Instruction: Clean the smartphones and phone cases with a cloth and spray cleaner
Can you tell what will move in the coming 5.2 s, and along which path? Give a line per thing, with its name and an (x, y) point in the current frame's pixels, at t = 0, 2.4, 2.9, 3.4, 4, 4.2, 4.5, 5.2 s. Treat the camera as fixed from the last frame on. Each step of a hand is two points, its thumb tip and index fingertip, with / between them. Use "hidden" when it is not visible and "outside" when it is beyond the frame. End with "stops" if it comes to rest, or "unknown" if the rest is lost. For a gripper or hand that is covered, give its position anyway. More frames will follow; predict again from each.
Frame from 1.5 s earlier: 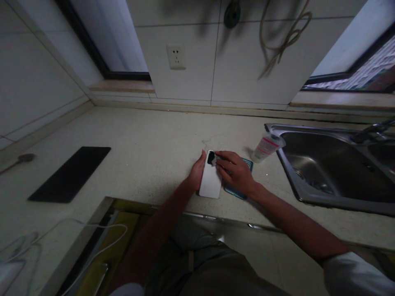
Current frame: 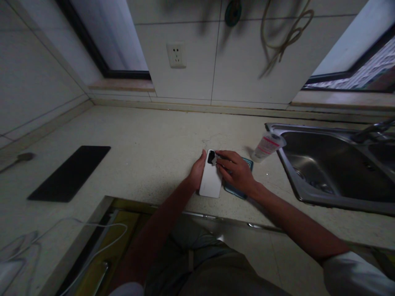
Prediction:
white smartphone with black screen: (211, 174) (211, 173) (212, 173) (212, 173) (206, 166) (207, 166) (211, 159) (213, 153)
small white cleaning wipe: (215, 160) (210, 170) (218, 158) (205, 175) (199, 184) (204, 176) (220, 166) (241, 153)
left hand: (205, 148)/(218, 157) (200, 149)/(214, 158) (204, 148)/(220, 157) (204, 151)/(223, 158) (192, 149)/(211, 148) (193, 150)/(213, 151) (198, 149)/(210, 150) (202, 151)/(203, 147)
right hand: (219, 166)/(213, 162) (215, 177)/(208, 176) (222, 163)/(215, 160) (211, 182)/(202, 180) (206, 189)/(198, 184) (209, 185)/(202, 179) (220, 174)/(216, 168) (232, 156)/(236, 156)

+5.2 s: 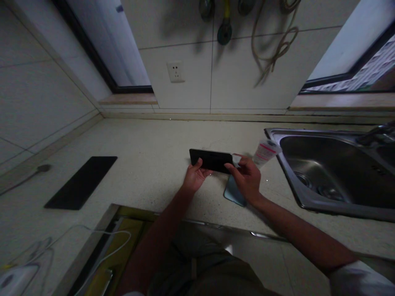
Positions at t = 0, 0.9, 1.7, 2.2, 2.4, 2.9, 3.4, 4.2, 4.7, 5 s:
white smartphone with black screen: (212, 161) (201, 165) (201, 170) (205, 173) (205, 173) (206, 174) (206, 174) stops
small white cleaning wipe: (236, 161) (214, 172) (217, 170) (216, 171) (213, 174) (211, 176) (211, 176) (209, 178) (207, 183) (211, 174)
left hand: (201, 159)/(202, 155) (193, 160)/(197, 153) (185, 156)/(199, 152) (190, 155)/(207, 156) (191, 155)/(208, 157) (192, 156)/(208, 158) (194, 156)/(208, 158) (198, 157)/(209, 158) (199, 158)/(209, 157) (201, 159)/(211, 159)
right hand: (228, 164)/(232, 164) (216, 176)/(213, 173) (217, 173)/(215, 172) (216, 175)/(213, 174) (214, 180)/(211, 179) (213, 182)/(210, 180) (212, 182)/(210, 180) (212, 184)/(209, 183) (211, 188)/(207, 185) (213, 180)/(210, 178)

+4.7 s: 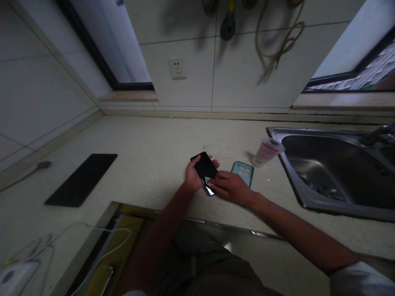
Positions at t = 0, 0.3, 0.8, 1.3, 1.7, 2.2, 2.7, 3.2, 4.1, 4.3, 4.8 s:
white smartphone with black screen: (208, 173) (209, 175) (212, 178) (215, 183) (216, 184) (211, 177) (212, 179) (215, 184) (210, 177) stops
small white cleaning wipe: (208, 182) (212, 173) (215, 164) (217, 162) (205, 169) (203, 186) (218, 182) (211, 164) (201, 182) (201, 192) (205, 199)
left hand: (200, 156)/(210, 156) (202, 157)/(212, 158) (205, 158)/(217, 158) (203, 157)/(221, 162) (199, 158)/(222, 161) (195, 155)/(219, 159) (195, 155)/(218, 158) (203, 157)/(223, 160) (193, 155)/(217, 158) stops
right hand: (212, 187)/(208, 184) (214, 179)/(211, 177) (218, 169)/(216, 167) (219, 165)/(216, 162) (210, 177)/(202, 171) (206, 197)/(203, 196) (219, 190)/(222, 193) (219, 173)/(212, 170) (207, 195)/(200, 195) (206, 201)/(204, 202) (208, 206)/(209, 209)

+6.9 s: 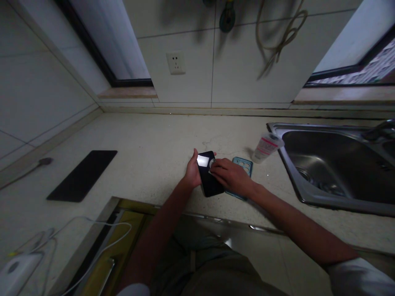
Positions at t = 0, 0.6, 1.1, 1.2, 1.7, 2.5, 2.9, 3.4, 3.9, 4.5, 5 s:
left hand: (195, 149)/(215, 151) (196, 149)/(216, 152) (199, 149)/(216, 153) (199, 149)/(216, 153) (201, 150)/(216, 153) (203, 151)/(217, 154) (204, 152)/(216, 154) (205, 153)/(215, 155) stops

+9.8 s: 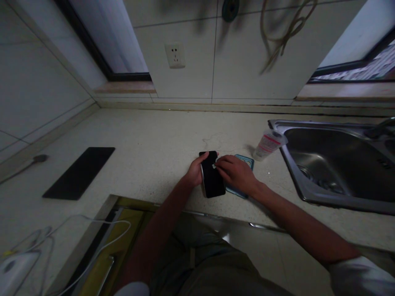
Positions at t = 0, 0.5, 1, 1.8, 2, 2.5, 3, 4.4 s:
small white cleaning wipe: (216, 164) (216, 156) (202, 174) (219, 188) (215, 183) (213, 180) (209, 154) (219, 169)
left hand: (208, 151)/(217, 153) (204, 150)/(221, 156) (195, 149)/(219, 154) (197, 149)/(218, 154) (192, 149)/(213, 151) (190, 149)/(211, 150) (198, 149)/(218, 152) (199, 149)/(215, 155)
right hand: (218, 168)/(213, 168) (219, 164)/(213, 160) (210, 184)/(203, 185) (221, 194)/(219, 195) (217, 192)/(217, 194) (218, 190)/(215, 190) (210, 157)/(207, 158) (220, 174)/(216, 169)

